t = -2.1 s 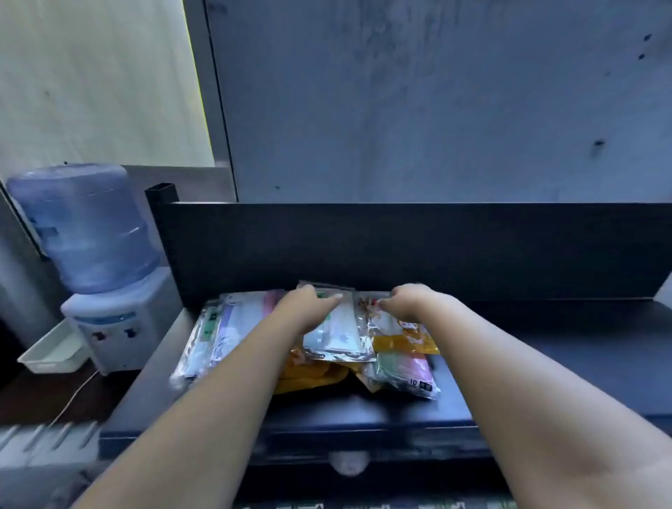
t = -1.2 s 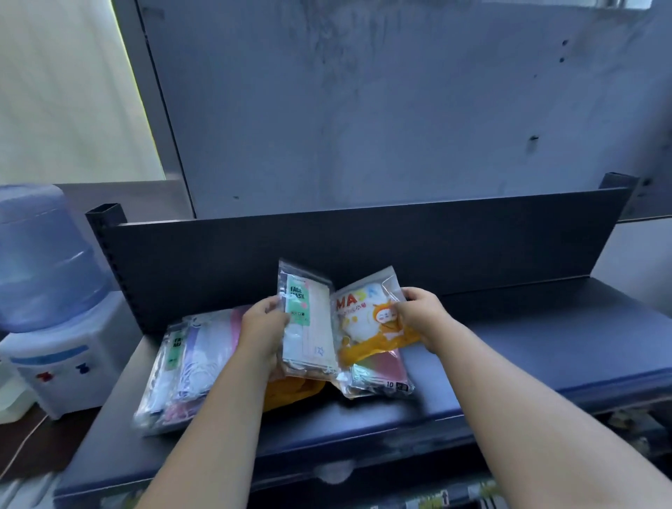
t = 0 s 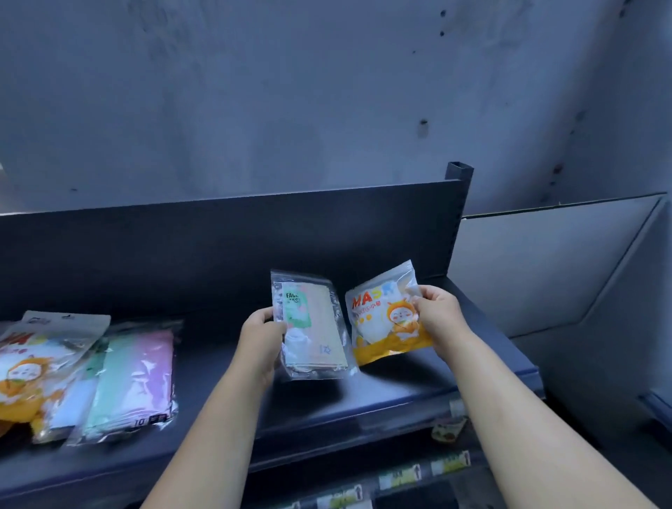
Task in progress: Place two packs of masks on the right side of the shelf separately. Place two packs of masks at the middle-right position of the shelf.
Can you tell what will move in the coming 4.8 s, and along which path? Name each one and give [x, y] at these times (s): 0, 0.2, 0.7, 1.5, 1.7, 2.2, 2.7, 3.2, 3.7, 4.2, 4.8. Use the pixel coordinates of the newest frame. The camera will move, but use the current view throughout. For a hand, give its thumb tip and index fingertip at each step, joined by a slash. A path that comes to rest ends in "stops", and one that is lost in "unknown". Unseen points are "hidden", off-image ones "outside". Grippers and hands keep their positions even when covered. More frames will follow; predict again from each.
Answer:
beige mask pack with green label: [311, 327] [337, 331] [381, 327] [372, 326] stops
yellow cartoon mask pack: [387, 315] [405, 316] [424, 315] [441, 305] stops
yellow cartoon mask pack: [37, 365] [37, 365] [37, 365] [37, 365] [37, 365] [37, 365] [37, 365] [37, 365] [38, 362] [62, 357] [56, 357]
left hand: [283, 333]/[291, 315] [314, 333]/[314, 316] [381, 324]/[365, 315] [376, 318]/[354, 317] [349, 312]/[321, 302] [265, 318]/[243, 306] [143, 334]/[125, 319] outside outside outside outside
right hand: [411, 300]/[402, 296] [434, 295]/[424, 302] [460, 295]/[462, 287] [409, 298]/[414, 277] [376, 298]/[381, 276] [279, 313]/[292, 290] [162, 343]/[189, 315] outside/[30, 349] outside/[1, 368] outside/[53, 330] [4, 374]/[46, 325]

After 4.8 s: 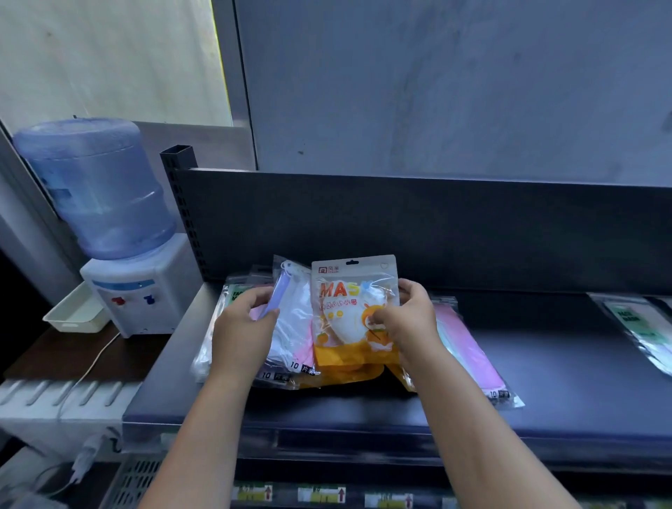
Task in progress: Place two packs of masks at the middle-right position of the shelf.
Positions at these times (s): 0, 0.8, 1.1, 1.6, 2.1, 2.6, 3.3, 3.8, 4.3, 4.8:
white mask pack with pink and purple edges: [291, 318] [446, 309] [572, 331] [612, 346] [577, 343] stops
yellow cartoon mask pack: [355, 312] [493, 304] [596, 322] [637, 331] [618, 324] outside outside outside outside outside
left hand: [273, 310]/[276, 290] [424, 316]/[438, 289] [553, 346]/[565, 319] [605, 362]/[608, 328] [583, 361]/[577, 343] outside outside outside outside/[649, 292] [620, 317]/[565, 292]
right hand: [371, 324]/[392, 285] [543, 313]/[543, 299] outside outside outside outside outside outside outside [641, 315]/[631, 289]

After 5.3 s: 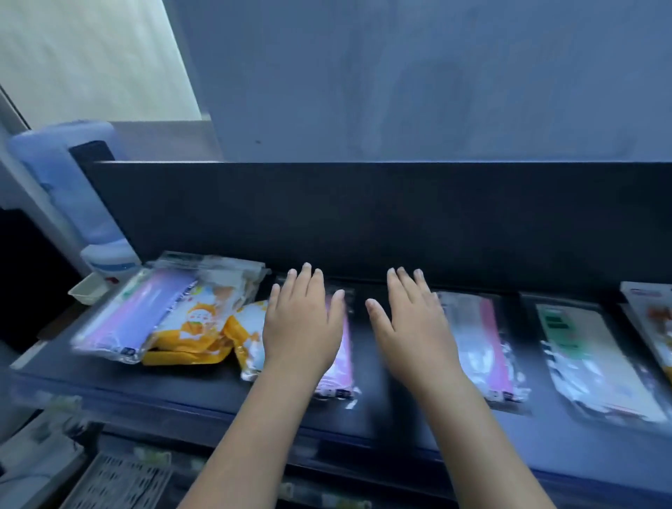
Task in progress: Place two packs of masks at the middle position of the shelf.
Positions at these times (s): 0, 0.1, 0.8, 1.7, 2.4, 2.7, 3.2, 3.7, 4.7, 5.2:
pink-purple gradient mask pack: [142, 310] [142, 310] [142, 310] [146, 306] [137, 303] [138, 297] [189, 299] [284, 312] [420, 329] [481, 341]
yellow cartoon mask pack: [205, 306] [205, 306] [205, 306] [212, 312] [218, 308] [234, 303] [282, 301] [373, 315] [529, 324] [623, 306]
left hand: [337, 292]/[316, 268] [292, 289]/[276, 266] [152, 309]/[146, 294] [147, 306]/[135, 288] [126, 297]/[114, 274] [124, 293]/[111, 272] [162, 294]/[167, 272] [251, 309]/[255, 283] [387, 331]/[408, 305] [452, 335]/[464, 306]
right hand: [373, 297]/[394, 267] [325, 298]/[350, 268] [170, 315]/[205, 282] [184, 295]/[213, 274] [199, 300]/[199, 285] [223, 295]/[225, 283] [270, 305]/[261, 297] [383, 328]/[367, 314] [603, 356]/[566, 334] outside

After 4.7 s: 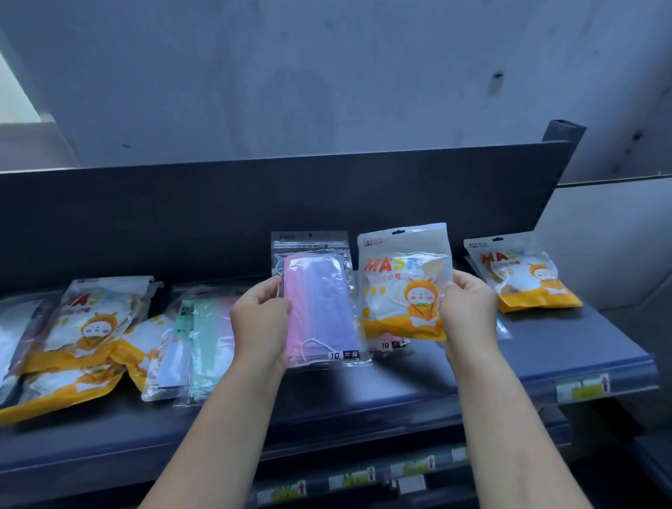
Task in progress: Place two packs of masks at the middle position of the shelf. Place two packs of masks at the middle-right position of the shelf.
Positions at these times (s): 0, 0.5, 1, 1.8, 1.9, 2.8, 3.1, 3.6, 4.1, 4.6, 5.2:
pink-purple gradient mask pack: [318, 304] [367, 306] [346, 306] [372, 301] [360, 302] stops
yellow cartoon mask pack: [405, 283] [472, 255] [451, 256] [433, 260] [443, 257] [515, 265] stops
left hand: [289, 313]/[303, 285] [348, 305]/[353, 278] [330, 303]/[324, 282] [388, 268]/[392, 269] [418, 262]/[424, 261] [524, 274]/[505, 272] [527, 271]/[499, 257] [459, 263]/[418, 242] [281, 275]/[262, 251] [163, 296]/[147, 280] outside
right hand: [449, 293]/[425, 283] [521, 267]/[505, 266] [499, 260]/[477, 250] [478, 259]/[468, 248] [484, 259]/[476, 248] [549, 262]/[545, 262] [547, 254]/[541, 240] [466, 258]/[466, 239] [311, 276]/[328, 255] [202, 307]/[227, 280] [48, 327]/[90, 300]

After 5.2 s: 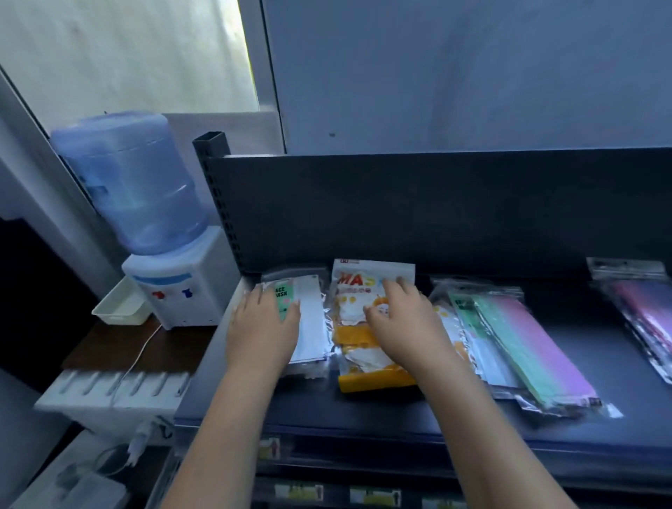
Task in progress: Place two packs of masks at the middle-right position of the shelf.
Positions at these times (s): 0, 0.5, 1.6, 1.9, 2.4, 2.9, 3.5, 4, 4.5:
white mask pack with green label and blue characters: [296, 318] [304, 319] [380, 288] [469, 283] [640, 309] [653, 302] outside outside outside
yellow cartoon mask pack: [368, 302] [372, 304] [442, 281] [541, 286] outside outside outside outside outside
left hand: [293, 302]/[272, 294] [303, 316]/[277, 284] [358, 286]/[343, 270] [447, 284]/[435, 269] [621, 308]/[593, 290] [636, 302]/[608, 291] outside outside outside
right hand: [371, 305]/[385, 282] [390, 298]/[394, 289] [461, 286]/[453, 270] [577, 296]/[567, 277] outside outside outside outside outside

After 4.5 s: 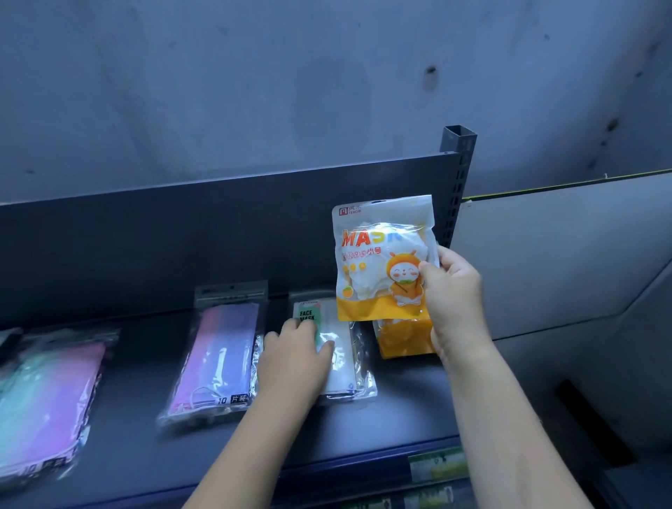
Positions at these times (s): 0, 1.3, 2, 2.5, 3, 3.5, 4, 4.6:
yellow cartoon mask pack: [385, 259] [414, 288] [432, 285] [432, 285] [432, 285] hidden hidden hidden
left hand: [327, 340]/[313, 335] [412, 325]/[399, 301] [363, 293]/[340, 262] [176, 319]/[161, 280] [84, 341]/[79, 311] outside outside outside
right hand: [423, 270]/[408, 251] [451, 283]/[459, 273] [380, 288]/[393, 261] [213, 311]/[243, 278] [101, 333]/[139, 297] outside outside outside

